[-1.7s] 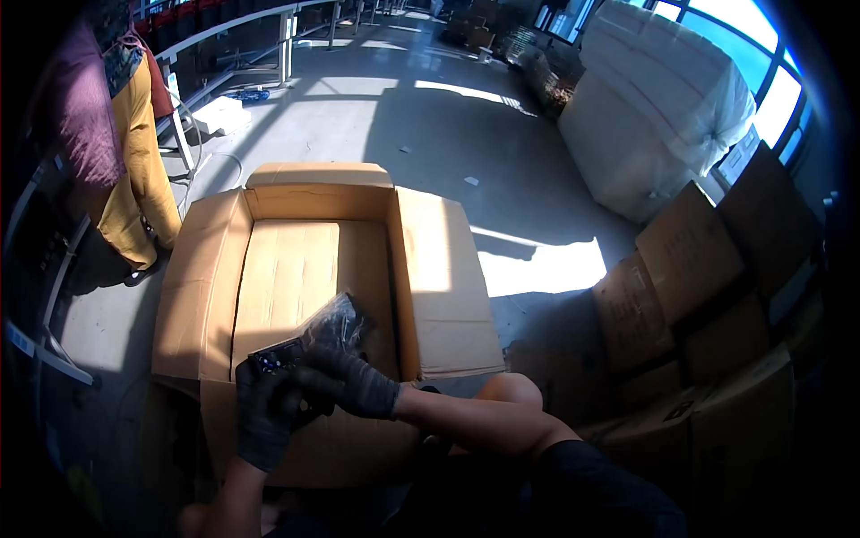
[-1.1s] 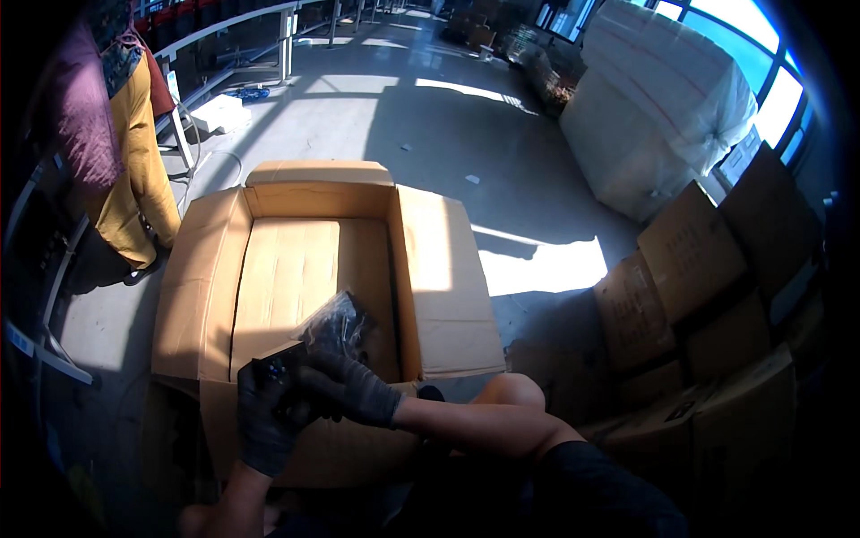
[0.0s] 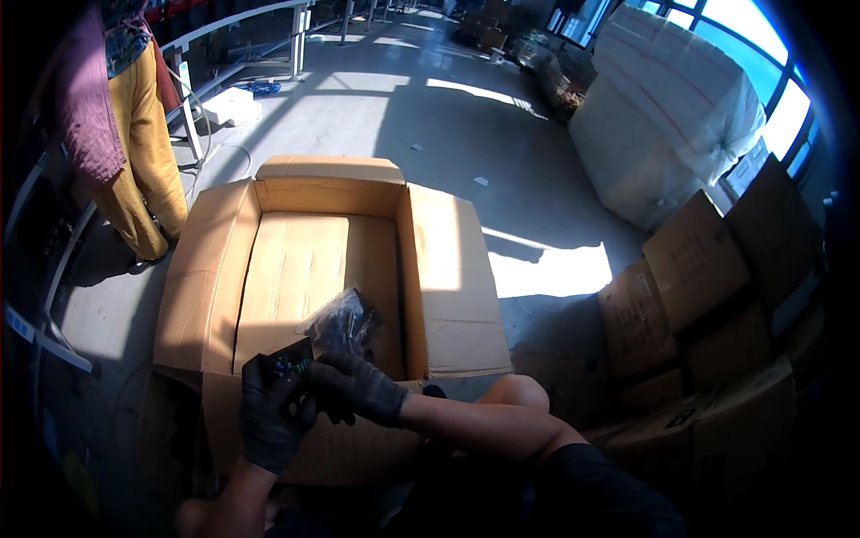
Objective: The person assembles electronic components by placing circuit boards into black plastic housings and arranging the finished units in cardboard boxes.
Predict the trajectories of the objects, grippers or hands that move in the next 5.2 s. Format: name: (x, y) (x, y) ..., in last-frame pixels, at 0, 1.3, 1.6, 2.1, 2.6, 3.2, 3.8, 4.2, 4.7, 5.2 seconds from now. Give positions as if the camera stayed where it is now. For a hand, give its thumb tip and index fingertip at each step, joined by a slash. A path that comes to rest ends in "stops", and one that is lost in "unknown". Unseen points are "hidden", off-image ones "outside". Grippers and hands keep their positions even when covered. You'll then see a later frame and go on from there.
black housing base with circuit board: (290, 377) (287, 372) (295, 375) (304, 381) (301, 386) (292, 397) (276, 393) (278, 397) stops
left hand: (313, 391)/(303, 370) (313, 390)/(294, 366) (316, 394)/(301, 369) (296, 383)/(273, 343) (292, 382)/(255, 338) (305, 390)/(263, 352) (288, 387)/(247, 346) (301, 394)/(244, 344) (312, 400)/(252, 347) (308, 397)/(246, 345)
right hand: (311, 363)/(309, 373) (316, 365)/(317, 381) (312, 381)/(314, 380) (320, 375)/(331, 372) (319, 372)/(326, 367) (316, 385)/(320, 383) (318, 392)/(307, 371) (320, 400)/(309, 380) (319, 387)/(323, 389) (327, 408)/(316, 382)

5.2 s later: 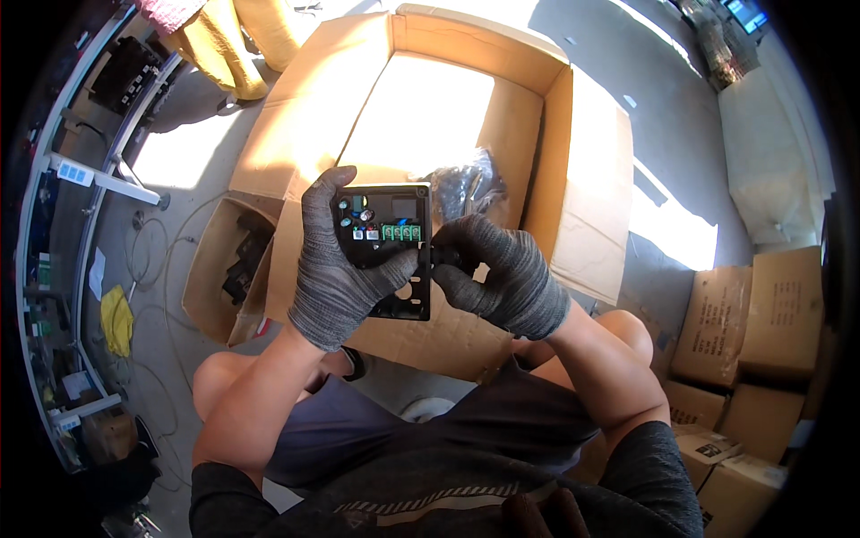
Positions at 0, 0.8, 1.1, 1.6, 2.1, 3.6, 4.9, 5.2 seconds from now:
black housing base with circuit board: (383, 250) (386, 249) (393, 256) (391, 255) (395, 253) (409, 276) hidden hidden
clear plastic bag of black parts: (466, 187) (466, 187) (466, 187) (466, 187) (466, 187) (466, 187) (466, 187) (449, 192)
left hand: (420, 254)/(358, 170) (423, 252)/(360, 166) (417, 260)/(365, 170) (429, 274)/(366, 167) (433, 274)/(367, 171) (437, 295)/(393, 200) (241, 192)/(229, 182) (351, 174)/(351, 146)
right hand: (439, 274)/(436, 237) (446, 265)/(445, 232) (442, 263)/(442, 280) (439, 279)/(441, 247) (446, 270)/(448, 248) (448, 288)/(447, 287) (519, 239)/(511, 230) (493, 243)/(485, 236)

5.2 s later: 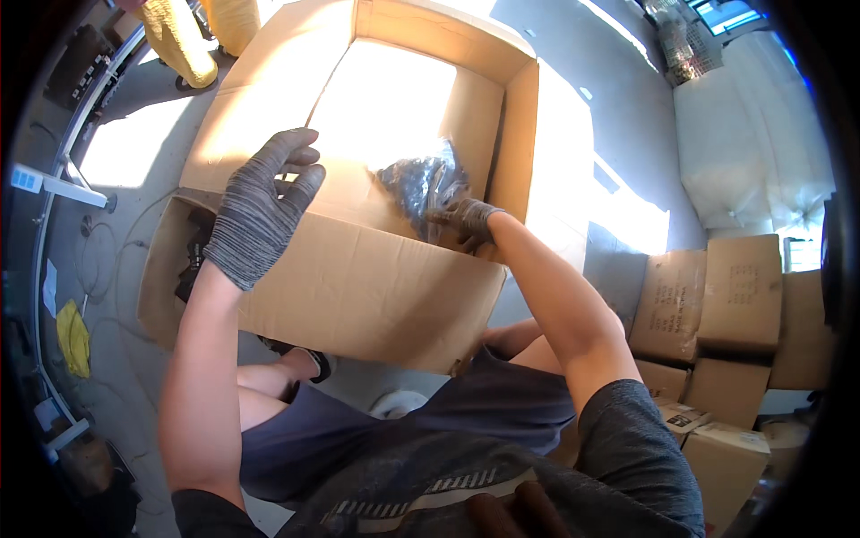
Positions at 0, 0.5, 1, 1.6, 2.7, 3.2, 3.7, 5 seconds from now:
clear plastic bag of black parts: (425, 187) (468, 184) (635, 171) (666, 196) (627, 212) (570, 205) (575, 209) (614, 203)
cardboard divider sheet: (399, 136) (399, 136) (411, 147) (479, 118) (444, 74) (422, 118) (367, 60) (617, 231)
left hand: (318, 169)/(316, 137) (352, 193)/(354, 169) (438, 233)/(451, 237) (456, 244)/(454, 198) (461, 133)/(482, 85) (484, 194)/(490, 163) outside (464, 127)/(463, 124)
right hand: (453, 233)/(444, 226) (475, 153)/(476, 151) (644, 136)/(651, 150) (690, 164)/(688, 179) (634, 158)/(636, 155) (613, 161)/(618, 152) (608, 167)/(620, 173) (600, 172)/(608, 180)

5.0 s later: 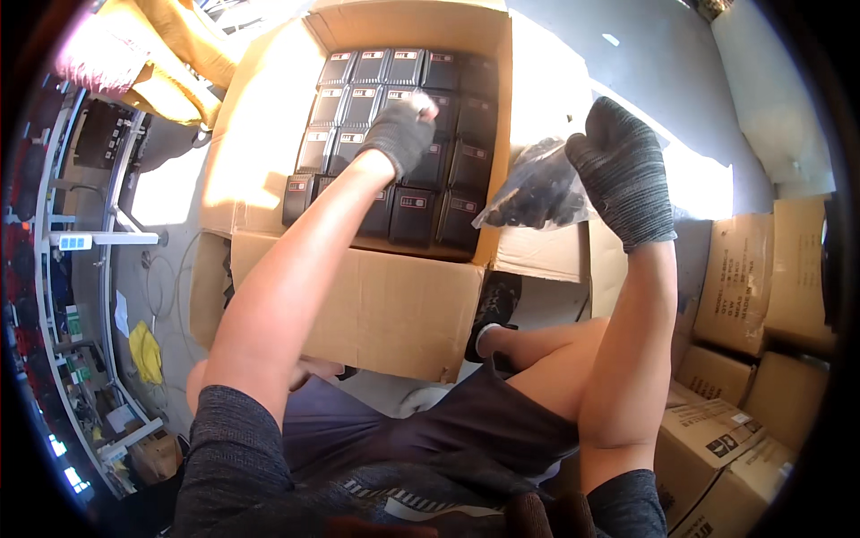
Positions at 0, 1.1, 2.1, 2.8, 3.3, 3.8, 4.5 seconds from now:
clear plastic bag of black parts: (537, 188) (480, 126) (470, 195) (441, 195) (467, 185) stops
black plastic cover with red label: (413, 215) (406, 216) (251, 236) (198, 245) (166, 234) (144, 267) (223, 279)
black plastic cover with red label: (376, 211) (376, 211) (376, 211) (376, 211) (365, 212) (375, 204) (259, 258)
left hand: (429, 116)/(430, 113) (407, 197)/(406, 175) (216, 215)/(269, 161) (162, 244)/(199, 187) (142, 240)/(170, 187) (147, 253)/(175, 204) (266, 266)/(270, 204)
right hand: (578, 135)/(592, 144) (501, 70)/(512, 69) (495, 169)/(487, 159) (442, 175)/(438, 168) (386, 240)/(373, 189) (386, 232)/(373, 171) (294, 335)/(243, 212)

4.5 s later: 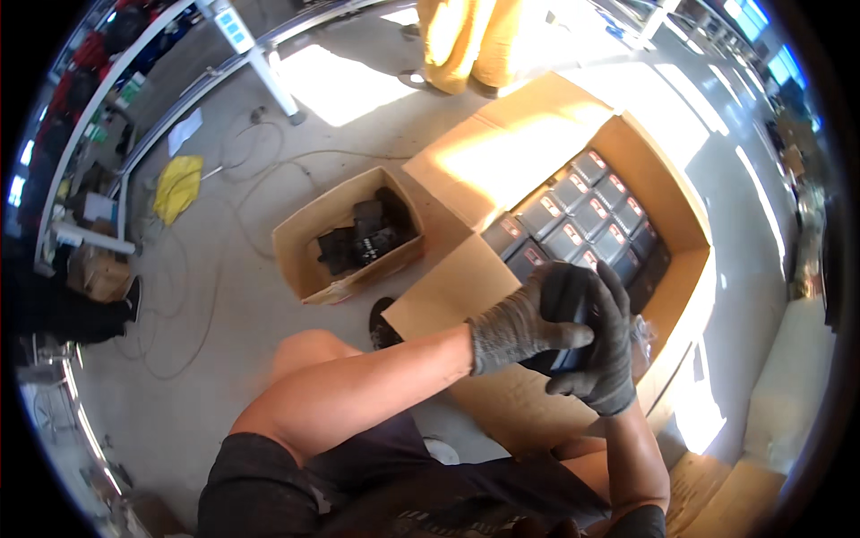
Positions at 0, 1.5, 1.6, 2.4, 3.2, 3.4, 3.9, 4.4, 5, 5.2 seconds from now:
black plastic cover with red label: (554, 312) hidden hidden hidden (535, 232) (557, 253) (515, 208) (541, 220) (549, 242) (552, 220)
black plastic cover with red label: (580, 319) hidden hidden hidden hidden hidden hidden (501, 196) hidden hidden
black plastic cover with red label: (528, 261) (631, 228) (634, 231) (518, 272) (516, 279) (550, 307) (581, 303) (571, 312) (600, 317) (563, 262)
left hand: (588, 334)/(581, 270) (606, 218)/(596, 179) (613, 215)/(614, 187) (536, 260)/(563, 248) (523, 230)/(531, 207) (555, 271)/(529, 199) (512, 207)/(470, 149) (550, 241)/(488, 136) (556, 256)/(516, 155) (570, 249)/(544, 168)

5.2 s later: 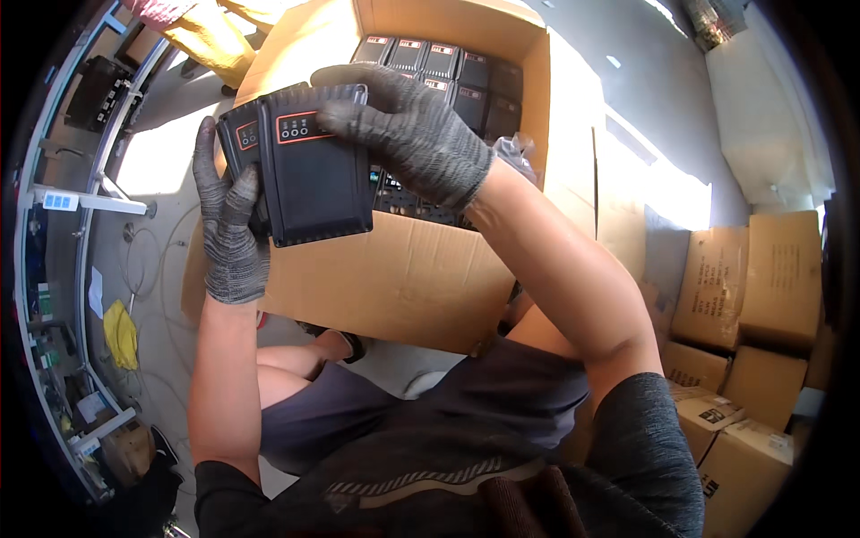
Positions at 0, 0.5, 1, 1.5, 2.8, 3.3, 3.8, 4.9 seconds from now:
black plastic cover with red label: (245, 155) (277, 150) (225, 140) (172, 134) (102, 178) (105, 163) (108, 156) (50, 256)
black plastic cover with red label: hidden hidden hidden (188, 109) (116, 168) (113, 149) (109, 142) (38, 272)
black plastic cover with red label: (317, 165) (335, 153) (311, 157) (145, 171) (97, 216) (101, 202) (108, 198) (77, 218)
black plastic cover with red label: hidden hidden hidden (241, 170) (222, 184) (61, 225) (42, 207) (43, 289)
left hand: (255, 166)/(224, 121) (299, 164)/(274, 117) (302, 155)/(319, 126) (113, 199)/(153, 138) (81, 239)/(105, 183) (81, 226)/(104, 164) (85, 243)/(110, 135) (36, 273)/(40, 210)
right hand: (336, 95)/(322, 81) (325, 95)/(347, 91) (336, 101)/(344, 95) (396, 191)/(403, 175) (352, 165)/(334, 152) (355, 91)/(337, 104) (176, 75)/(208, 88) (432, 174)/(437, 137)

